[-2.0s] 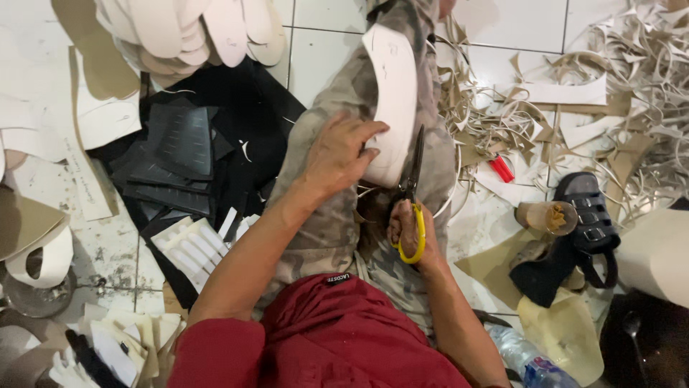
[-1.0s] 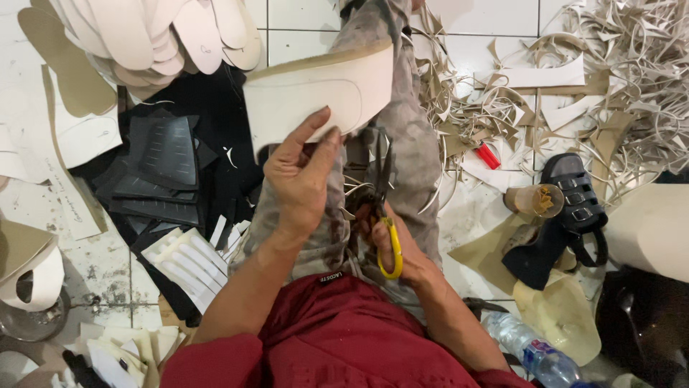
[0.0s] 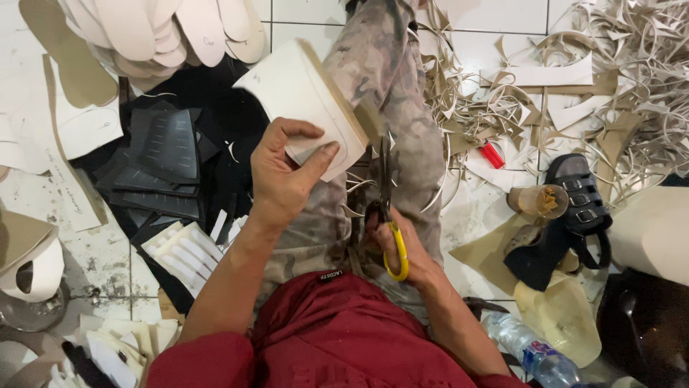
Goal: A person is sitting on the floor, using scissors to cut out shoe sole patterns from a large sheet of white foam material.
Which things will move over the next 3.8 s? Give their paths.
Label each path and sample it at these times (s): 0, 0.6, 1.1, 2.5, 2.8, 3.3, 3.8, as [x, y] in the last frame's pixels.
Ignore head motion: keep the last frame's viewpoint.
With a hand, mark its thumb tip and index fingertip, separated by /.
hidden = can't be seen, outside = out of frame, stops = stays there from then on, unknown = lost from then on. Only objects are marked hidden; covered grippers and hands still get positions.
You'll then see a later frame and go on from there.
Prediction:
white foam sole piece: [305, 108] [316, 109] [316, 103] [337, 127] [350, 141] [349, 155] [353, 167]
yellow-handled scissors: [388, 213] [384, 218] [379, 216] [395, 232] [398, 226] [394, 214] [389, 208]
left hand: [336, 147]/[321, 128] [354, 163]/[339, 119] [351, 168]/[341, 115] [354, 172]/[346, 121] [365, 185]/[360, 136] [355, 177]/[346, 127] [352, 168]/[340, 124]
right hand: [383, 225]/[375, 233] [378, 224]/[379, 235] [370, 231]/[370, 230] [374, 226]/[378, 228] [371, 232]/[372, 205] [373, 230]/[381, 222] [370, 229]/[365, 192]

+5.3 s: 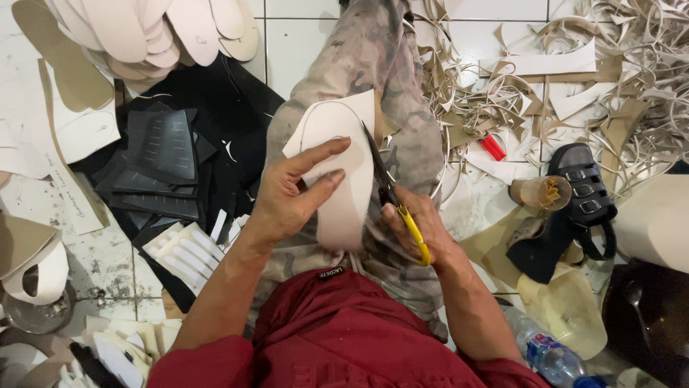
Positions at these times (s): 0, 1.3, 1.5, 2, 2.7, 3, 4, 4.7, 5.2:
white foam sole piece: [340, 167] [343, 195] [334, 198] [313, 203] [312, 204] [211, 114] [301, 128] [297, 148] [295, 135]
yellow-handled scissors: [392, 196] [399, 190] [399, 191] [401, 203] [406, 201] [411, 191] [386, 203] [389, 203] [394, 203]
left hand: [343, 179]/[344, 144] [346, 196]/[361, 157] [339, 196]/[358, 161] [323, 205]/[348, 164] [321, 199]/[342, 168] [202, 124]/[157, 99] [356, 156]/[339, 125] [370, 169]/[352, 142] [366, 164]/[347, 131]
right hand: [389, 207]/[392, 217] [396, 202]/[395, 205] [394, 202]/[395, 208] [397, 211]/[408, 220] [403, 216]/[413, 221] [403, 196]/[401, 213] [385, 211]/[359, 212] [383, 214]/[369, 218] [388, 211]/[379, 224]

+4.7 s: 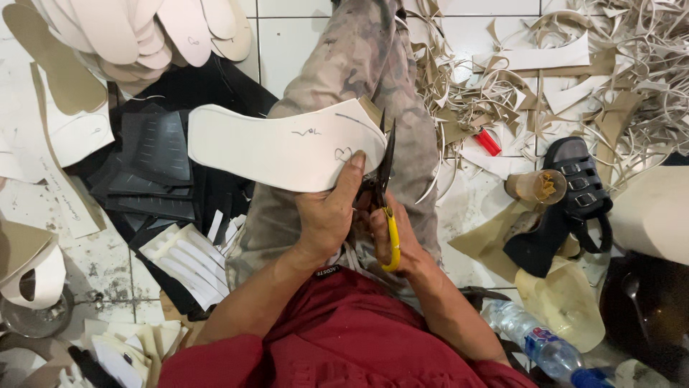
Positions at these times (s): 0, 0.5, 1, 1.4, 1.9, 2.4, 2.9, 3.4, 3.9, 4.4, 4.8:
white foam sole piece: [289, 145] [287, 132] [281, 120] [291, 116] [292, 104] [292, 102] [308, 114] [316, 119] [322, 138] [339, 148] [346, 155]
yellow-handled scissors: [383, 199] [388, 199] [389, 203] [381, 204] [388, 202] [384, 202] [388, 201] [386, 197] [376, 208] [390, 214] [401, 232]
left hand: [363, 165]/[344, 138] [359, 160]/[339, 127] [346, 163]/[328, 119] [326, 152]/[265, 103] [338, 163]/[309, 108] [334, 171]/[313, 118] [339, 180]/[329, 124] [335, 186]/[332, 135] [317, 161]/[310, 120] [337, 173]/[330, 127] [347, 178]/[333, 131]
right hand: [377, 210]/[363, 215] [381, 207]/[373, 221] [386, 213]/[387, 222] [374, 216]/[373, 223] [382, 210]/[377, 216] [380, 216]/[378, 222] [386, 207]/[384, 218] [380, 209]/[382, 212] [367, 221]/[363, 216] [371, 217]/[361, 209] [369, 234]/[367, 222]

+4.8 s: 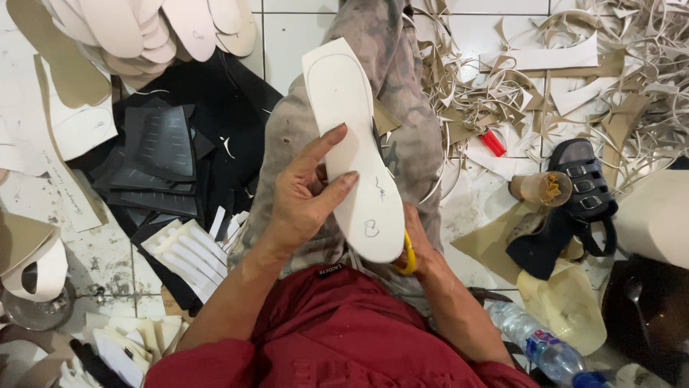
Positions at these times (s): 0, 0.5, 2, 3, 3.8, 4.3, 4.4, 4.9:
white foam sole piece: [352, 153] [357, 175] [358, 192] [331, 203] [296, 210] [299, 222] [300, 224] [289, 167]
yellow-handled scissors: [405, 232] [389, 194] [391, 199] [395, 200] [400, 210] [394, 210] [392, 208] [398, 196]
left hand: [353, 177]/[340, 129] [352, 165]/[342, 113] [356, 177]/[354, 139] [337, 190]/[346, 156] [309, 196]/[332, 166] [315, 207]/[343, 184] [319, 208]/[348, 187] [280, 151]/[260, 131]
right hand: [373, 233]/[371, 221] [365, 241]/[365, 209] [385, 208]/[374, 195] [392, 211]/[396, 216] [391, 220]/[407, 225] [386, 228]/[399, 222] [384, 226]/[395, 220] [392, 204]/[399, 216]

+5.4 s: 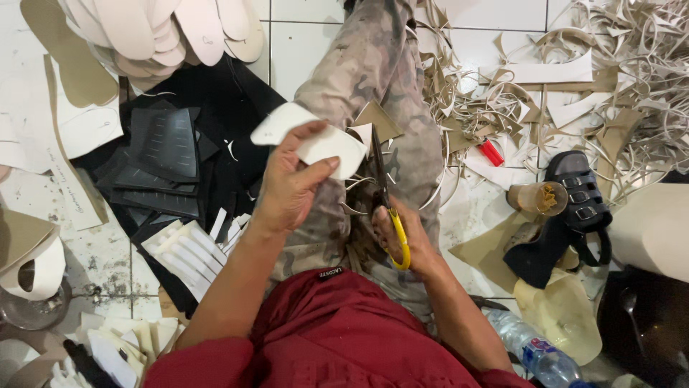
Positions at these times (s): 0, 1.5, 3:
white foam sole piece: [310, 138] [309, 122] [312, 103]
left hand: [338, 161]/[318, 120] [358, 167]/[345, 132] [358, 163]/[336, 115]

